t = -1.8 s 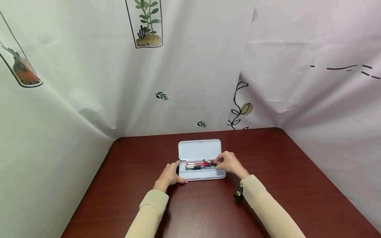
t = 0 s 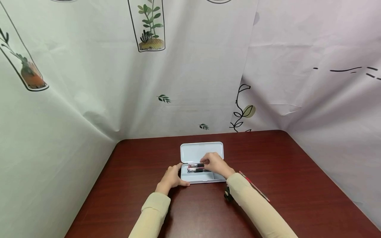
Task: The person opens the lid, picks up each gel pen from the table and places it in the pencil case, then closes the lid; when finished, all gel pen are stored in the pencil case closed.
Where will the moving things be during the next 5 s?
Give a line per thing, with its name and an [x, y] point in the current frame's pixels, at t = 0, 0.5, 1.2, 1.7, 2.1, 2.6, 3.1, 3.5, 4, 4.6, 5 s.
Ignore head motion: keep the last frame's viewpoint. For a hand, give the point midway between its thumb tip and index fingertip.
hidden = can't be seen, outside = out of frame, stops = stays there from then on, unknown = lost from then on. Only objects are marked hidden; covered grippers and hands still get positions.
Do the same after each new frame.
right hand: [200, 166] [202, 163] [207, 164] [214, 164] [220, 166] [229, 169] [236, 173] [242, 177] [246, 182] [249, 185] [249, 184]

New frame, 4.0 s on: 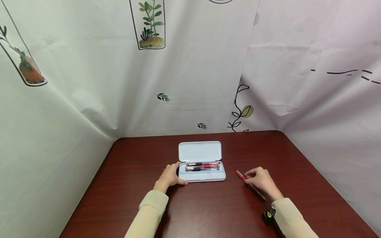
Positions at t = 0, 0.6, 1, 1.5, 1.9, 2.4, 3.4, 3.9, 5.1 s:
red gel pen: [251, 185] [250, 183] [249, 182] [244, 175] [240, 171] [232, 167] [214, 166] [206, 167] [200, 167]
right hand: [244, 181] [247, 184] [246, 184] [241, 178] [237, 174] [229, 169] [211, 168] [203, 169] [197, 167]

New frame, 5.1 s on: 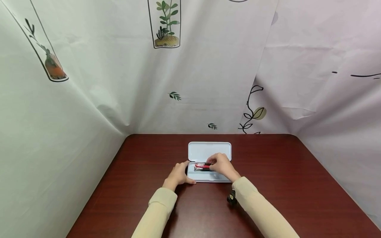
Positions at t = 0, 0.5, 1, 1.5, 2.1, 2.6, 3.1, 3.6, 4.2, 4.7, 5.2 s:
pale blue hinged pencil case: [210, 163] [210, 163] [210, 163] [210, 163] [210, 163] [211, 165] [212, 169] stops
right hand: [206, 167] [208, 161] [210, 151] [211, 145] [208, 144] [208, 148] [206, 157] [206, 162] [207, 169] [208, 175] [209, 178]

